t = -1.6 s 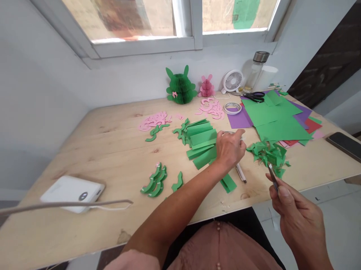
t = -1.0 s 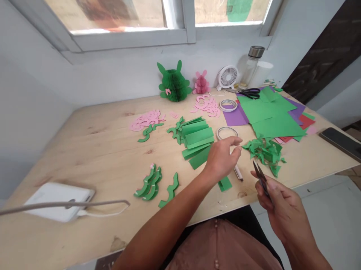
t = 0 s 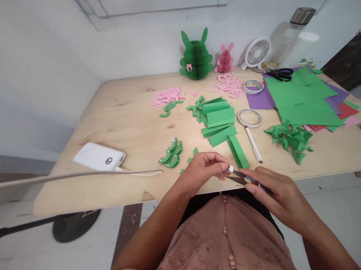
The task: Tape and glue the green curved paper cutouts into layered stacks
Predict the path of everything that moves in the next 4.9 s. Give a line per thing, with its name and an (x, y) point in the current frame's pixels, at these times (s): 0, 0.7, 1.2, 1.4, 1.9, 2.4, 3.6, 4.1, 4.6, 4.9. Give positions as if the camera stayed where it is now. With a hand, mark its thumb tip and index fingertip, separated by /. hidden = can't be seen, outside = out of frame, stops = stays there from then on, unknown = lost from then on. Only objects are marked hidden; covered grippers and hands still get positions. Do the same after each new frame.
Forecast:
small dark thread snips: (245, 179) (244, 178) (246, 178) (246, 177) (243, 168) stops
small white piece of tape: (231, 169) (231, 168) (233, 168) (232, 166) (231, 156) (233, 156) (233, 156) (235, 156) stops
left hand: (233, 165)/(231, 170) (234, 168)/(232, 172) (235, 167)/(233, 171) (234, 165)/(233, 169) (233, 157)/(231, 158) (235, 160)/(233, 158) (234, 158)/(233, 158) (237, 159)/(235, 159) stops
right hand: (249, 186)/(237, 174) (246, 185)/(235, 174) (247, 185)/(235, 171) (248, 184)/(236, 170) (245, 174)/(238, 165) (241, 174)/(236, 164) (242, 173)/(238, 161) (244, 174)/(239, 161) stops

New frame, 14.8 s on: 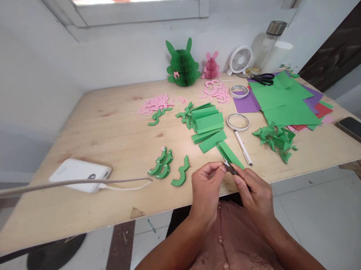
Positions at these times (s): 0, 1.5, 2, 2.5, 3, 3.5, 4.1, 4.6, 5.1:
left hand: (228, 166)/(229, 166) (228, 165)/(230, 164) (228, 165)/(230, 164) (228, 166)/(230, 166) (227, 167)/(229, 166) (226, 167)/(227, 167) (227, 167)/(227, 167) (220, 163)/(213, 157) (220, 166)/(211, 157)
right hand: (235, 178)/(229, 166) (235, 176)/(228, 164) (235, 176)/(228, 165) (235, 177)/(228, 166) (235, 177)/(228, 166) (234, 178)/(229, 165) (234, 178)/(229, 165) (238, 172)/(228, 181) (233, 180)/(227, 168)

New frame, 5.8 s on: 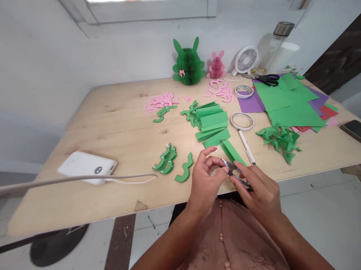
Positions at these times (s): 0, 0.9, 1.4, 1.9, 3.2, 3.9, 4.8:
left hand: (230, 167)/(217, 149) (228, 167)/(217, 150) (227, 168)/(216, 150) (228, 167)/(216, 150) (225, 167)/(214, 148) (217, 163)/(214, 141) (219, 166)/(231, 158)

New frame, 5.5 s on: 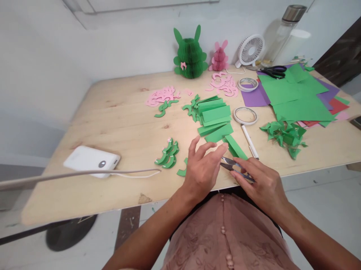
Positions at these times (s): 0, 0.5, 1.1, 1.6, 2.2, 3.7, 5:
left hand: (217, 159)/(230, 146) (223, 163)/(232, 154) (212, 156)/(211, 138) (218, 157)/(204, 140) (218, 161)/(209, 139) (221, 165)/(236, 152) (218, 164)/(225, 148)
right hand: (236, 171)/(232, 160) (234, 171)/(232, 160) (235, 169)/(233, 159) (236, 170)/(233, 159) (235, 170)/(231, 159) (231, 173)/(228, 165) (229, 172)/(227, 165)

